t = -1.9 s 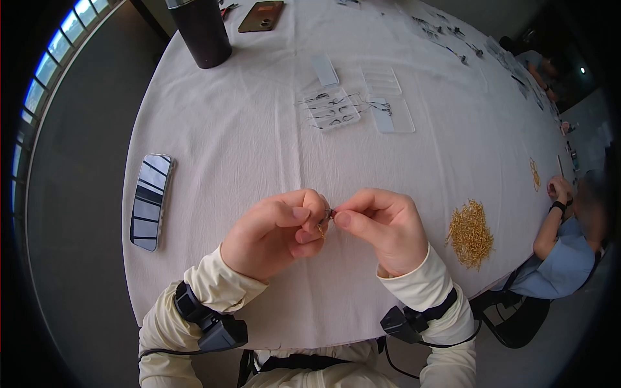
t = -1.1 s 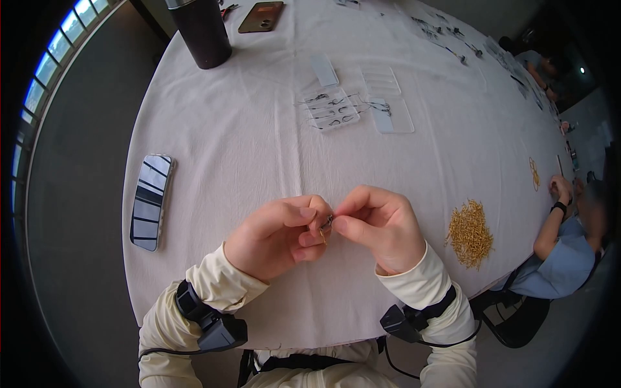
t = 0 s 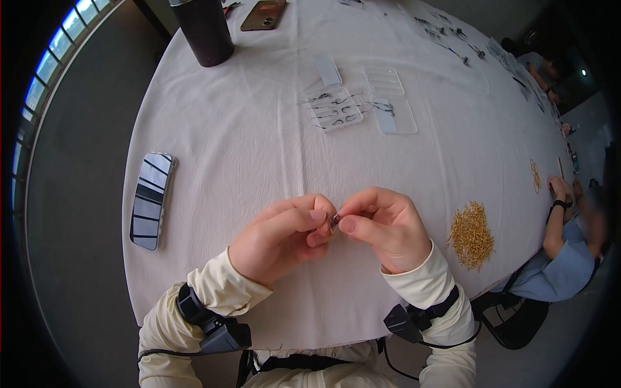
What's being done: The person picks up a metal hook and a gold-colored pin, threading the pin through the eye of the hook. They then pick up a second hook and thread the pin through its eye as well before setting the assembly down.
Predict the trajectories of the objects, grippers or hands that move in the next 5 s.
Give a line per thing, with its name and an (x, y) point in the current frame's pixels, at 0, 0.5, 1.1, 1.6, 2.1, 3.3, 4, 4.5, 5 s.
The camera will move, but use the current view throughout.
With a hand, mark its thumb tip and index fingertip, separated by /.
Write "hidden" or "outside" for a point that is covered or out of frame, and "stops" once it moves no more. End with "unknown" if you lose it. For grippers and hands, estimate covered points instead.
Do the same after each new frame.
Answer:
gold pin with dark fishhook rig: (334, 222) (335, 228) (342, 233) stops
left hand: (318, 209)/(326, 223) (325, 217)/(323, 231) (334, 220)/(334, 233) (327, 227)/(335, 225) (333, 223)/(332, 218) (332, 222)/(330, 226) (335, 219)/(335, 225) (337, 220)/(337, 226) (334, 214)/(332, 222)
right hand: (346, 222)/(342, 214) (343, 231)/(346, 222) (346, 238)/(353, 229) (347, 235)/(356, 230) (347, 238)/(355, 233) (350, 227)/(350, 225) (354, 225)/(355, 221) (355, 227)/(354, 222) (352, 230)/(348, 229)

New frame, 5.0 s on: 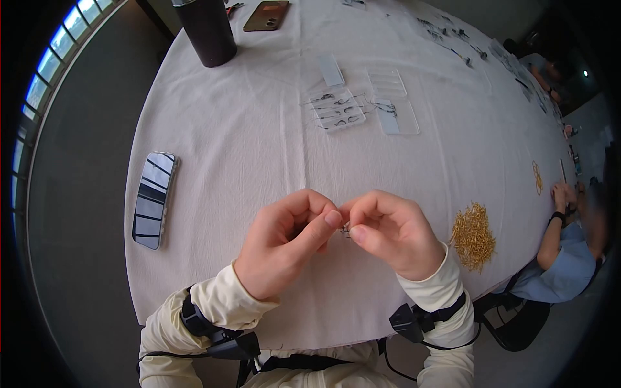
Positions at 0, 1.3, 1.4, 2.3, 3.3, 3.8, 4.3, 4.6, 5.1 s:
gold pin with dark fishhook rig: (345, 230) (346, 217) (346, 215) (349, 208) (350, 209) (344, 211) (337, 210) (332, 206) (346, 204)
left hand: (337, 215)/(335, 223) (339, 229)/(333, 222) (339, 228)/(334, 222) (335, 226)/(332, 218) (330, 226)/(335, 222) (336, 227)/(335, 216) (330, 226)/(329, 219) (324, 221)/(322, 216) (324, 227)/(321, 226)
right hand: (354, 231)/(350, 230) (352, 223)/(361, 217) (353, 221)/(361, 215) (357, 210)/(356, 209) (361, 211)/(355, 211) (357, 217)/(351, 211) (347, 219)/(342, 210) (340, 222)/(332, 207) (373, 199)/(363, 193)

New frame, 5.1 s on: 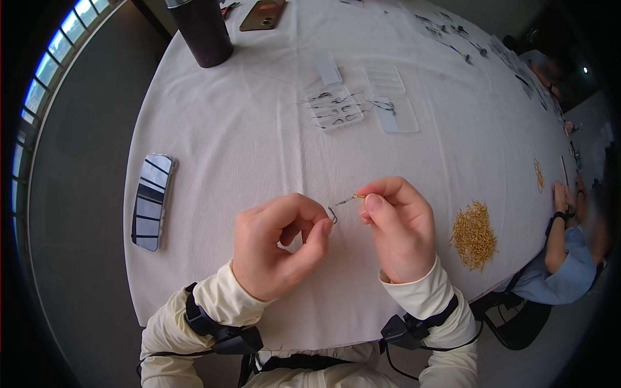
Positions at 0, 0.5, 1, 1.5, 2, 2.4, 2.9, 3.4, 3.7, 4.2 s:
gold pin with dark fishhook rig: (342, 204) (351, 216) (341, 230) (338, 229) (336, 220) (375, 207) (346, 230) (352, 218) (347, 217) (346, 218)
left hand: (320, 228)/(317, 227) (328, 242)/(327, 240) (330, 238)/(326, 245) (325, 232)/(322, 241) (316, 225)/(306, 238) (333, 240)/(331, 229) (345, 247)/(342, 229) (334, 233)/(331, 236) (329, 231)/(323, 236) (317, 227)/(312, 235)
right hand: (370, 199)/(359, 192) (380, 196)/(371, 188) (346, 235)/(334, 216) (350, 228)/(344, 223) (361, 217)/(356, 214) (394, 203)/(384, 198) (373, 213)/(365, 209) (383, 199)/(375, 196) (384, 197)/(376, 194) (382, 204)/(379, 205)

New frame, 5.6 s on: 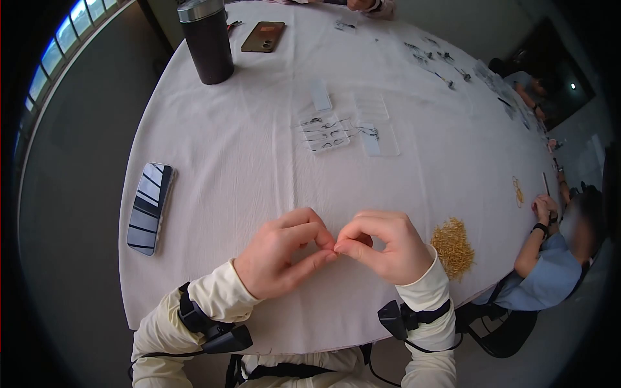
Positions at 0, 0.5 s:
gold pin with dark fishhook rig: (336, 250) (328, 231)
left hand: (326, 255)/(325, 250) (323, 237)/(320, 238)
right hand: (341, 242)/(343, 240) (332, 226)/(330, 221)

